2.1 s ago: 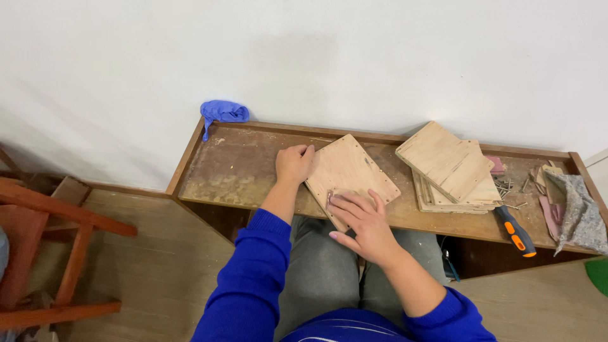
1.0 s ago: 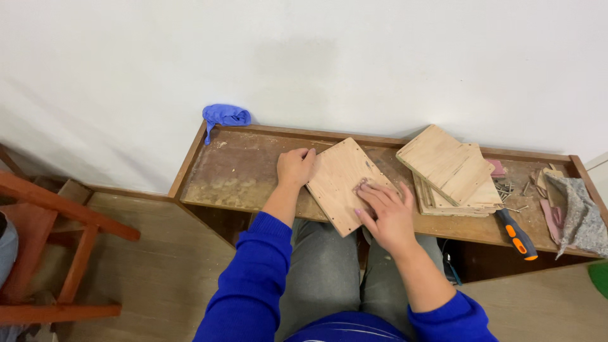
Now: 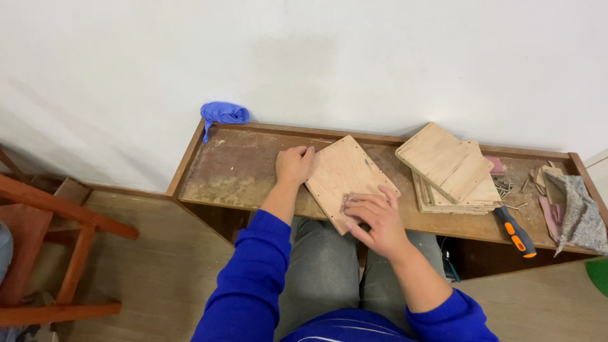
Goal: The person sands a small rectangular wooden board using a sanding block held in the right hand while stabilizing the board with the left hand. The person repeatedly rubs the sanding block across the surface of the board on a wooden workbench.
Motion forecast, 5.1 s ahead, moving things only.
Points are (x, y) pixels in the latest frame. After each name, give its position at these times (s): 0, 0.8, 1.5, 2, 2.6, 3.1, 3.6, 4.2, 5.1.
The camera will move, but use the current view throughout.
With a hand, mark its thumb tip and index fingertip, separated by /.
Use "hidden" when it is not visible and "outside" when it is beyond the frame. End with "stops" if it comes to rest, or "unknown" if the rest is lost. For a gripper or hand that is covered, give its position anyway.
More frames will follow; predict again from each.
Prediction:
maroon sandpaper piece: (348, 201) (354, 200) (345, 188) (356, 189) (359, 202) (349, 202) (343, 203) (358, 178) (361, 183)
right hand: (346, 220)/(350, 215) (351, 215)/(353, 208) (340, 222)/(340, 197) (349, 214)/(349, 196) (356, 214)/(358, 213) (347, 219)/(350, 214) (344, 223)/(347, 217) (351, 208)/(355, 187) (354, 204)/(356, 188)

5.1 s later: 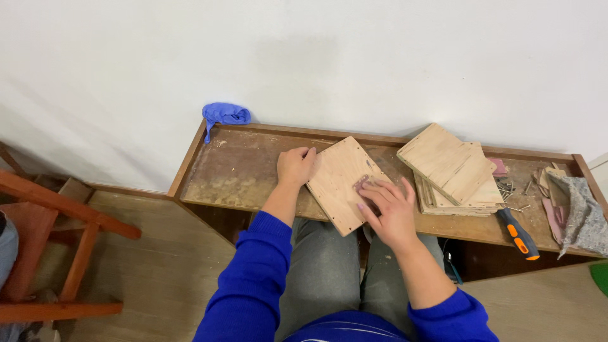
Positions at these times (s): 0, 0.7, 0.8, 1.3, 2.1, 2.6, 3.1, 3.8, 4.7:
maroon sandpaper piece: (363, 184) (337, 204) (339, 193) (344, 182) (331, 203) (329, 198) (333, 194) (357, 183) (354, 206)
right hand: (355, 205)/(358, 189) (339, 227)/(339, 217) (336, 226)/(334, 209) (338, 221)/(339, 194) (334, 228)/(335, 216) (328, 234)/(328, 213) (332, 231)/(331, 208) (351, 213)/(353, 189) (346, 219)/(352, 217)

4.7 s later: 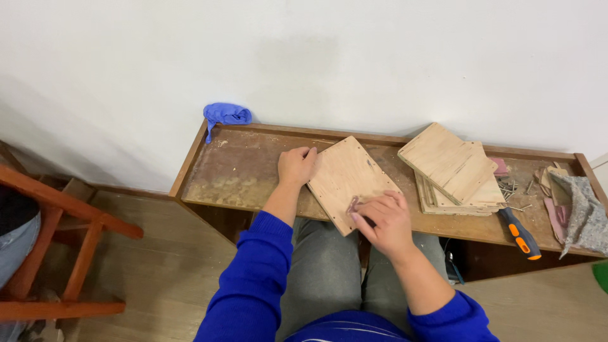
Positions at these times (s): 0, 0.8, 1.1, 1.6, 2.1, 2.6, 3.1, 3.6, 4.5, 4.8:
maroon sandpaper piece: (355, 205) (342, 206) (350, 188) (344, 202) (345, 206) (350, 205) (352, 203) (355, 199) (362, 197) (346, 207)
right hand: (348, 218)/(353, 217) (343, 226)/(341, 210) (347, 218)/(352, 191) (344, 224)/(342, 204) (344, 224)/(343, 211) (348, 221)/(347, 212) (350, 218)/(348, 212) (349, 218)/(347, 207) (356, 210)/(357, 206) (343, 222)/(345, 206)

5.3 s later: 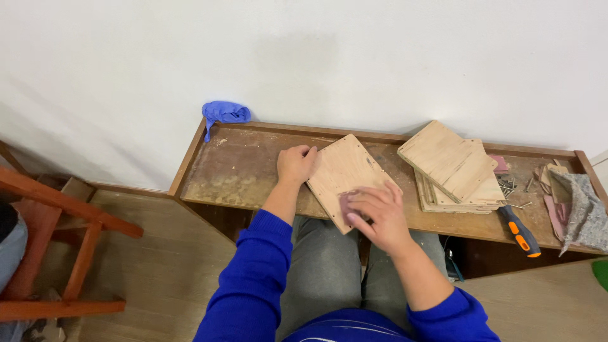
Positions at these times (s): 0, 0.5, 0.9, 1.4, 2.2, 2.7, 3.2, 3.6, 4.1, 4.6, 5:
maroon sandpaper piece: (349, 205) (360, 193) (361, 196) (365, 179) (360, 189) (365, 181) (359, 188) (358, 184) (357, 181) (353, 179) (348, 184)
right hand: (345, 220)/(347, 208) (354, 209)/(355, 199) (355, 208)/(357, 204) (362, 201)/(367, 184) (357, 204)/(360, 197) (365, 200)/(368, 184) (357, 203)/(360, 196) (359, 202)/(366, 181) (359, 202)/(366, 180) (352, 207)/(361, 181) (351, 208)/(356, 182)

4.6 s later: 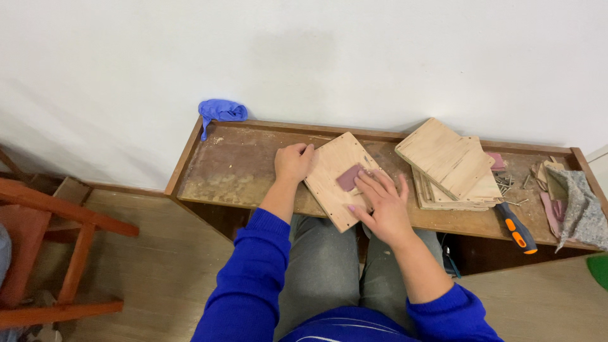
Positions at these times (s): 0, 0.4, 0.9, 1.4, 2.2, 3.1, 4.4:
maroon sandpaper piece: (351, 178) (346, 182) (344, 185) (345, 178) (332, 203) (322, 195) (397, 173)
right hand: (350, 205)/(359, 179) (349, 207)/(354, 181) (348, 208)/(352, 184) (345, 206)/(354, 179) (337, 222)/(336, 205) (327, 227)/(331, 196) (406, 180)/(409, 178)

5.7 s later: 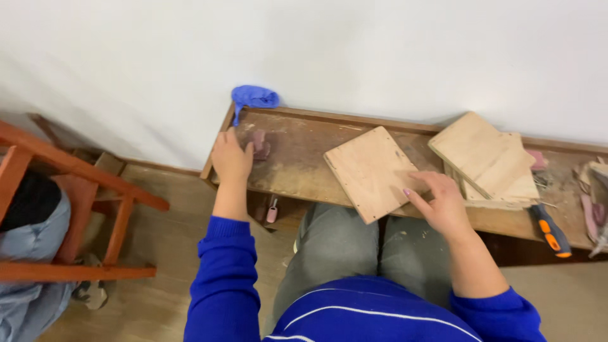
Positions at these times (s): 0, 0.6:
left hand: (256, 147)/(242, 136) (347, 218)/(322, 182)
right hand: (406, 191)/(411, 176) (389, 198)/(406, 170)

